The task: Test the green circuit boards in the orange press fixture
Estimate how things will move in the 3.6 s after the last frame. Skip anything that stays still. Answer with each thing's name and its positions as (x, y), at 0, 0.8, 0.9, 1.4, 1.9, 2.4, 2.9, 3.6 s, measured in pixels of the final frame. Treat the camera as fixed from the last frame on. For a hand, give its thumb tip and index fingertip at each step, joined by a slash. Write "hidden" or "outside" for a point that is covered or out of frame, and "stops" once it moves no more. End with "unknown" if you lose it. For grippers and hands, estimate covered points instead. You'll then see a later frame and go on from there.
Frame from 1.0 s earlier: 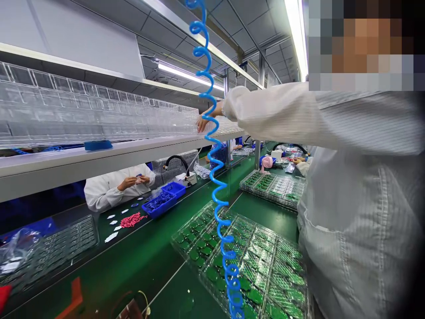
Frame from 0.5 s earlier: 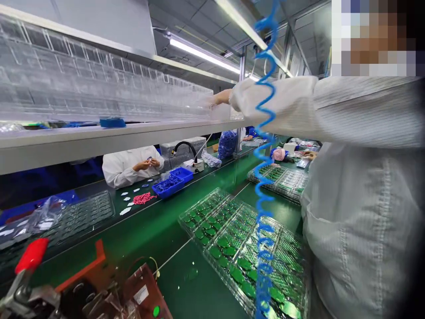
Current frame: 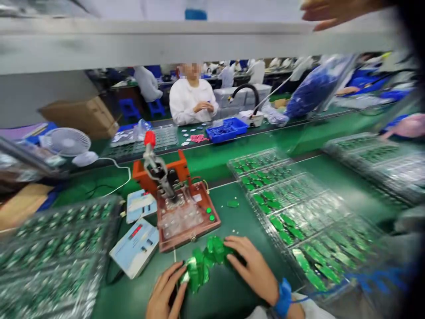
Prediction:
small green circuit board: (185, 276) (182, 281) (180, 282) (170, 288) (169, 286) (169, 291) (168, 287) (170, 288)
small green circuit board: (228, 251) (228, 251) (219, 246) (219, 246) (204, 224) (193, 221) (194, 220) (195, 218)
left hand: (182, 288)/(187, 271) (181, 289)/(188, 272) (177, 290)/(184, 268) (167, 297)/(173, 279) (167, 299)/(172, 285) (165, 300)/(169, 286) (166, 299)/(174, 294) (168, 297)/(176, 283)
right hand: (228, 258)/(222, 247) (222, 251)/(213, 240) (222, 251)/(213, 240) (223, 255)/(215, 241) (206, 231)/(202, 221) (194, 227)/(191, 218) (193, 225)/(191, 220) (190, 224)/(194, 210)

